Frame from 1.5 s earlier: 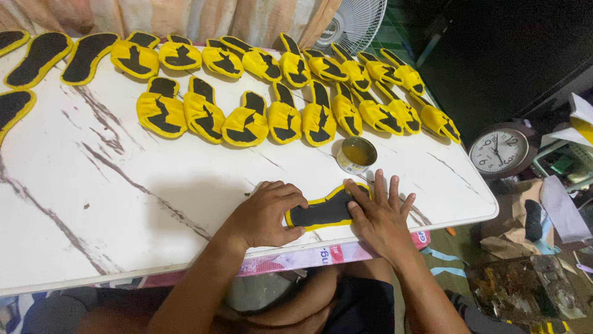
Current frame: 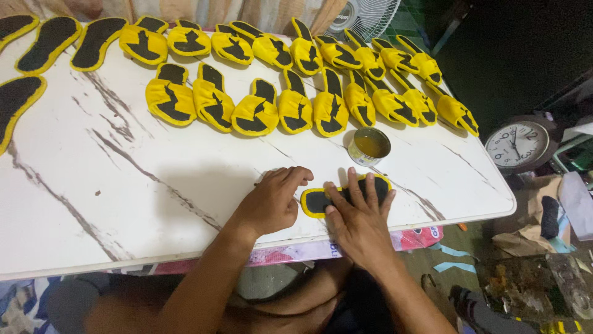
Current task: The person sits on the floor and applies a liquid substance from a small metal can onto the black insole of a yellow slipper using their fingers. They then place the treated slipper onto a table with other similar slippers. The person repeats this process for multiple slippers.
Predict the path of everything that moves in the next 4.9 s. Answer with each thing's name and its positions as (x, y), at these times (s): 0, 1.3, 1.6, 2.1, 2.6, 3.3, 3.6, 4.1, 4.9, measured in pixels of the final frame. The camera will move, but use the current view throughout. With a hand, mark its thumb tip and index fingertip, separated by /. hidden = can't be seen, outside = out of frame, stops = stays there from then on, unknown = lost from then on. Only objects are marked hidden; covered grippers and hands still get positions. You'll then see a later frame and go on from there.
left hand: (289, 199)/(308, 178) (277, 182)/(289, 162) (278, 184)/(293, 169) (309, 220)/(315, 184) (310, 221)/(313, 183) (308, 221)/(314, 185) (308, 222)/(313, 186) (308, 224)/(314, 188) (313, 221)/(313, 202)
right hand: (330, 211)/(327, 185) (300, 223)/(300, 189) (327, 219)/(315, 219) (395, 215)/(404, 172) (373, 219)/(383, 186) (383, 206)/(374, 185) (378, 233)/(378, 207) (368, 232)/(376, 199) (343, 237)/(353, 207)

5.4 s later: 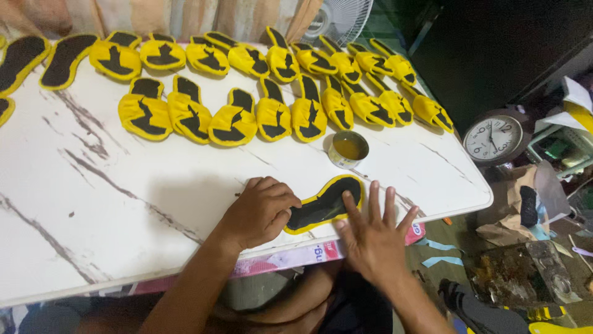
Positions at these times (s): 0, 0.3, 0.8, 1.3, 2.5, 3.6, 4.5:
left hand: (287, 215)/(296, 208) (287, 215)/(297, 208) (287, 214)/(297, 207) (287, 212)/(297, 207) (285, 207)/(295, 205) (284, 210)/(295, 207) (311, 234)/(304, 195)
right hand: (338, 224)/(347, 194) (307, 254)/(312, 225) (311, 250)/(310, 221) (302, 252)/(304, 227) (310, 237)/(301, 232) (343, 227)/(336, 202) (356, 209)/(337, 200)

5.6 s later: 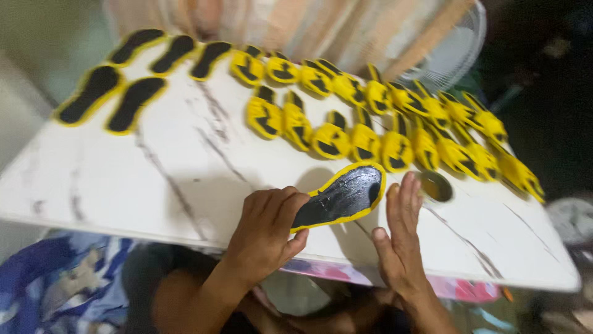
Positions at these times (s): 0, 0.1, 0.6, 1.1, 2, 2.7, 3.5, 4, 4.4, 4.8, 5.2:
flat black slipper sole with yellow trim: (334, 199) (299, 187) (168, 120) (173, 102) (213, 117) stops
stack of black foam soles: outside outside outside outside outside outside outside outside outside outside (460, 251)
left hand: (303, 234)/(304, 195) (280, 222)/(275, 186) (180, 146)/(160, 122) (192, 129)/(168, 107) (414, 251)/(405, 246) outside outside outside outside outside (416, 277)/(427, 230)
right hand: (376, 229)/(395, 184) (348, 219)/(366, 172) (195, 137)/(208, 99) (192, 120)/(208, 90) (406, 256)/(445, 215) outside outside outside outside outside (458, 315)/(534, 302)

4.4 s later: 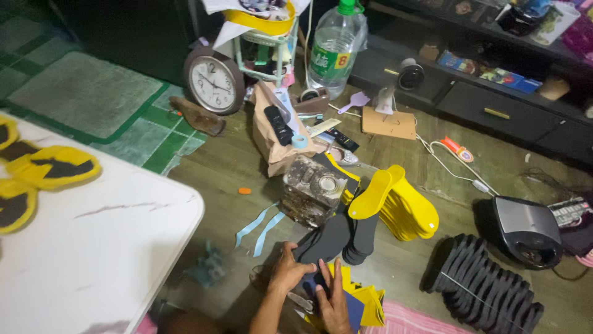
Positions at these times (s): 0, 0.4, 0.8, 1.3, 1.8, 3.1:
stack of black foam soles: (322, 241) (269, 269) outside outside outside outside
left hand: (313, 267)/(293, 242) (248, 323)/(228, 279) outside outside outside outside
right hand: (318, 285)/(336, 258) (299, 315)/(324, 274) outside outside outside outside

